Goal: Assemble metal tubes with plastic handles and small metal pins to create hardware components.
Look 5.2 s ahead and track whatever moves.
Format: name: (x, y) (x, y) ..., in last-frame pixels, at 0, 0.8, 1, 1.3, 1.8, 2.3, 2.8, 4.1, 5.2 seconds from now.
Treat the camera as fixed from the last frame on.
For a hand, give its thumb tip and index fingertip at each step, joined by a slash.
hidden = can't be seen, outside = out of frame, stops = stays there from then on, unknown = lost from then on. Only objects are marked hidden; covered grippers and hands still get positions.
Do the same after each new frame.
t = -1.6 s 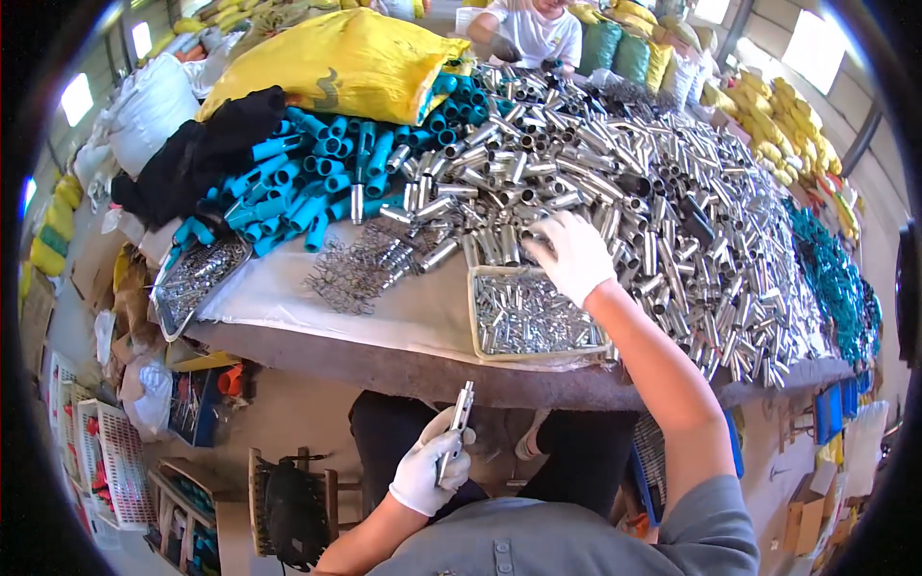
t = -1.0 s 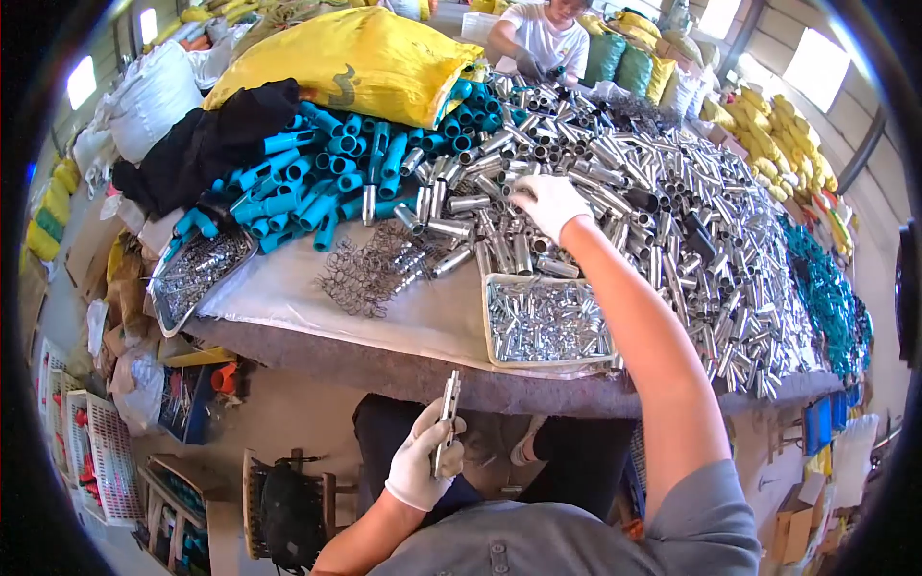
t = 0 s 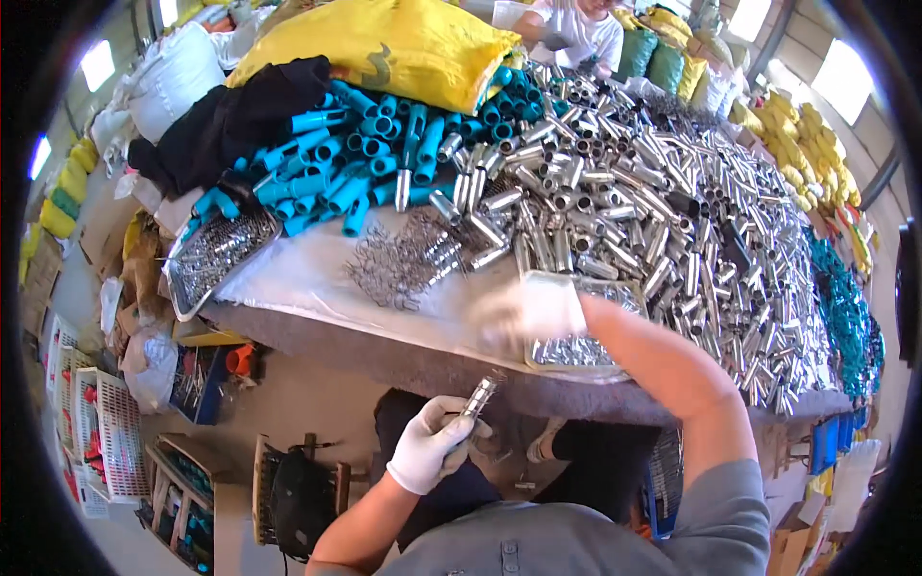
steel valve tube with stem: (473, 409) (496, 393) (517, 436) (518, 478) (511, 487) hidden hidden hidden (506, 494)
teal slotted plastic tube: hidden (586, 318) (571, 403) (573, 453) (552, 476) (551, 466) (547, 409) (549, 426) (519, 421)
left hand: (465, 420)/(467, 412) (478, 405)/(486, 400) (516, 433)/(522, 428) (545, 465)/(553, 454) (553, 451)/(559, 470) (558, 452)/(563, 456) (531, 403)/(547, 407) (543, 447)/(542, 422) (504, 415)/(529, 421)
right hand: (485, 335)/(466, 310) (621, 278)/(610, 282) (599, 377)/(589, 378) (594, 425)/(590, 428) (586, 452)/(580, 455) (569, 433)/(563, 429) (645, 333)/(644, 332) (558, 431)/(545, 410) (568, 350)/(561, 345)

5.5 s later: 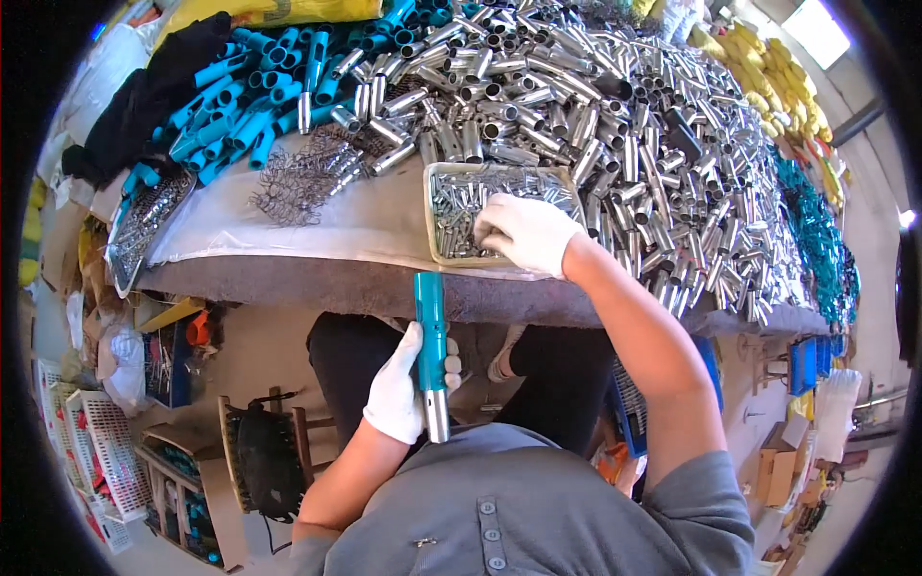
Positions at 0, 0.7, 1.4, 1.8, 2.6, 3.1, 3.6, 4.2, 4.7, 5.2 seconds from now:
steel valve tube with stem: (436, 415) (460, 396) (461, 392) (448, 397) (430, 412) (438, 421) (442, 429) (446, 418) (453, 352) (415, 375)
teal slotted plastic tube: (429, 330) (454, 307) (471, 303) (446, 313) (434, 314) (465, 320) (470, 330) (440, 323) (392, 274) (421, 289)
left hand: (406, 325)/(439, 332) (446, 308)/(461, 296) (455, 308)/(465, 288) (446, 320)/(453, 308) (407, 305)/(440, 327) (440, 309)/(478, 332) (445, 323)/(494, 319) (407, 320)/(459, 323) (367, 270)/(402, 259) (423, 302)/(427, 289)
right hand: (488, 242)/(488, 238) (466, 318)/(470, 302) (485, 315)/(483, 311) (467, 313)/(467, 311) (497, 281)/(502, 278) (480, 335)/(481, 328) (490, 344)/(483, 338) (475, 387)/(468, 349) (485, 345)/(479, 314) (650, 163)/(648, 134)

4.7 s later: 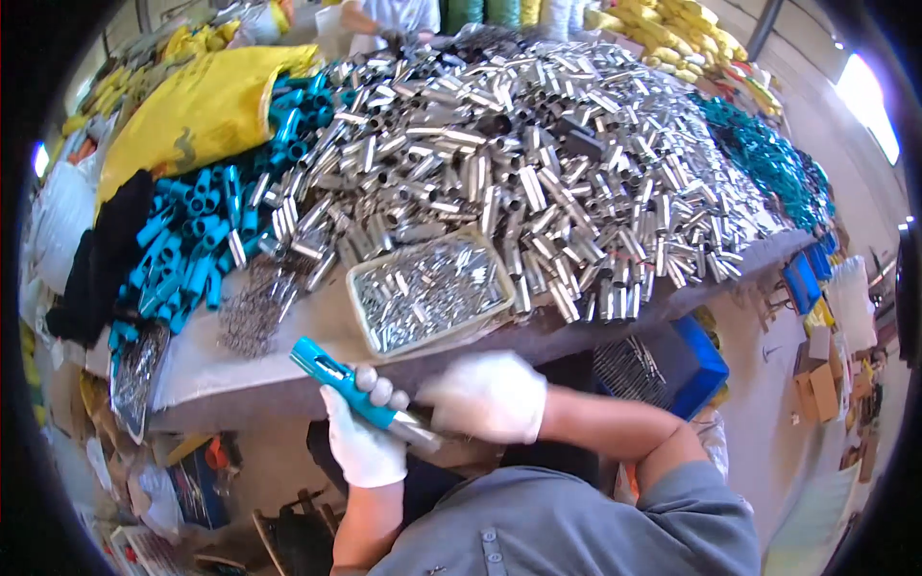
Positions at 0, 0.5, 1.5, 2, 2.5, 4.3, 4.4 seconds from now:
steel valve tube with stem: (415, 432) (389, 460) hidden hidden hidden hidden hidden
teal slotted plastic tube: (341, 383) (370, 388) (342, 416) (348, 401) (321, 270) (424, 496) (428, 500)
smooth black grip sleeve: hidden (536, 171) (342, 400) (356, 382) (317, 275) (443, 484) (450, 489)
left hand: (319, 386)/(346, 367) (373, 399)/(377, 385) (363, 422)/(347, 402) (381, 410)/(348, 377) (334, 276)/(296, 262) (454, 504)/(439, 475) (459, 511)/(445, 482)
right hand: (445, 416)/(432, 390) (547, 188)/(535, 161) (305, 262)/(308, 260) (378, 336)/(364, 329) (328, 138)/(333, 129) (541, 461)/(530, 444) (546, 465)/(534, 447)

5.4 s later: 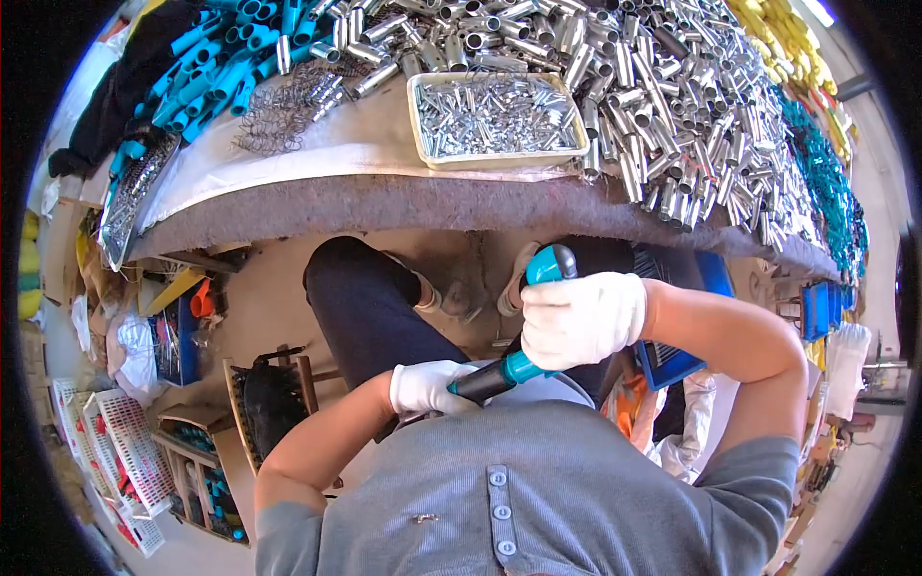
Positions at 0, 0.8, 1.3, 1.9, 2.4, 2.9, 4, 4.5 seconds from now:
steel valve tube with stem: hidden hidden hidden hidden hidden (297, 127) (429, 204) (484, 209)
teal slotted plastic tube: (458, 387) (422, 318) (403, 301) (413, 310) (399, 298) (337, 152) (428, 260) (458, 247)
smooth black grip sleeve: (484, 382) (444, 302) (420, 283) (431, 294) (435, 291) (383, 187) (426, 313) (437, 297)
teal pistol-grip handle: (542, 310) (506, 282) (491, 232) (499, 267) (513, 290) (456, 236) (426, 352) (417, 328)
left hand: (481, 421)/(489, 401) (445, 319)/(437, 289) (438, 297)/(422, 272) (438, 312)/(428, 285) (409, 311)/(411, 275) (304, 178)/(353, 150) (424, 247)/(442, 220) (463, 245)/(476, 214)
right hand: (551, 346)/(541, 337) (569, 227)/(522, 196) (584, 260)/(526, 217) (562, 282)/(516, 208) (508, 309)/(490, 260) (484, 268)/(447, 202) (557, 66)/(555, 62) (559, 139)/(542, 121)

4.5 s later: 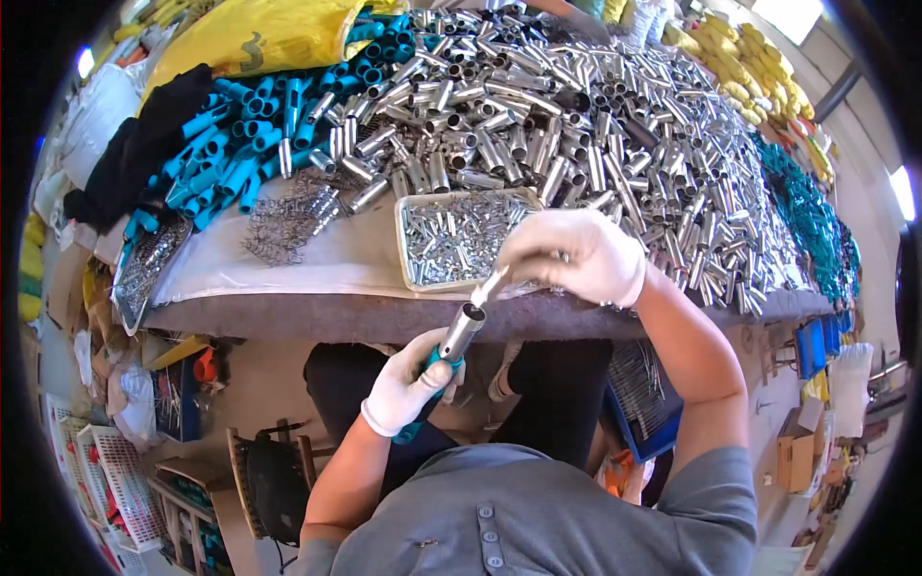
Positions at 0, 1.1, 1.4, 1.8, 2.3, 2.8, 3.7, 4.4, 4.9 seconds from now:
steel valve tube with stem: (462, 333) (453, 331) (471, 382) (482, 399) (492, 406) (504, 419) (487, 400) (470, 402) hidden
teal slotted plastic tube: (441, 366) (440, 374) (451, 393) (460, 409) (470, 416) (483, 425) (470, 412) (454, 414) (387, 400)
teal pistol-grip handle: (406, 432) (413, 436) (407, 447) (377, 420) (384, 426) (391, 426) (391, 438) (453, 441) (498, 441)
thin steel nozzle stem: (490, 285) (466, 289) (526, 324) (558, 367) (565, 377) (575, 404) (548, 359) (537, 356) hidden
black ribbed nozzle sleeve: (571, 98) (600, 159) (498, 352) (521, 384) (532, 390) (541, 410) (519, 382) (508, 377) (352, 382)
left hand: (443, 370)/(458, 332) (445, 359)/(461, 343) (469, 392)/(485, 382) (486, 419)/(490, 385) (496, 422)/(497, 397) (510, 435)/(509, 407) (502, 415)/(497, 397) (479, 418)/(476, 398) (327, 336)/(331, 349)
right hand: (525, 274)/(510, 261) (611, 156)/(610, 115) (516, 370)/(497, 319) (547, 370)/(520, 312) (559, 393)/(524, 337) (563, 377)/(556, 342) (522, 368)/(524, 357) (489, 362)/(500, 348) (493, 467)/(488, 423)

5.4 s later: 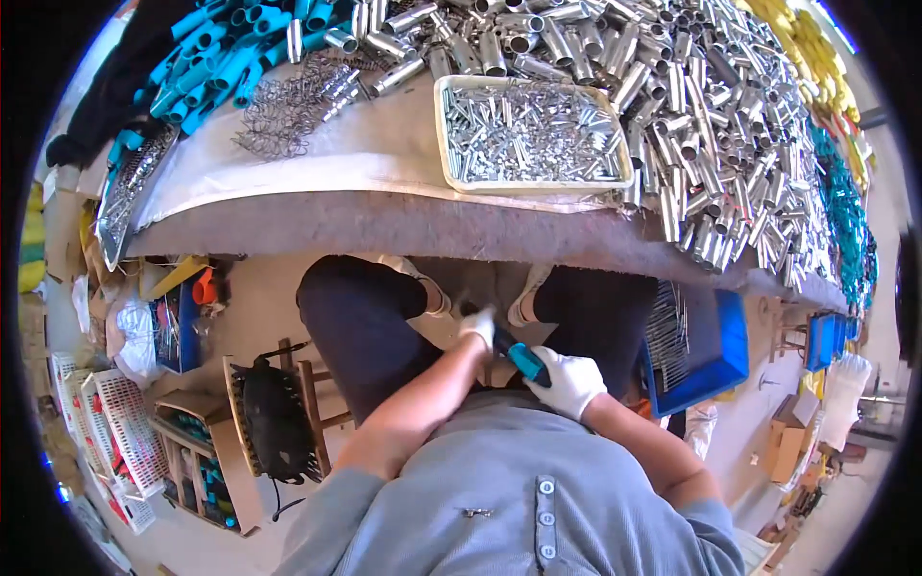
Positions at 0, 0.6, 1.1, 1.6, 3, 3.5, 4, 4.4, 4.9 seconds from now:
teal pistol-grip handle: (527, 363) (508, 347) hidden hidden hidden hidden hidden hidden hidden
left hand: (492, 305)/(483, 319) (495, 308)/(501, 314) (504, 284)/(499, 263) (495, 291)/(484, 290) (508, 309)/(511, 302) (393, 77)/(397, 49) (390, 84)/(377, 76) (356, 85)/(366, 52) (373, 90)/(391, 55)
right hand: (529, 382)/(538, 352) (517, 354)/(527, 336) (505, 337)/(498, 319) (494, 340)/(499, 336) (620, 468)/(608, 459) (554, 235)/(546, 222) (545, 195)/(534, 186) (707, 74)/(699, 69) (758, 84)/(764, 89)

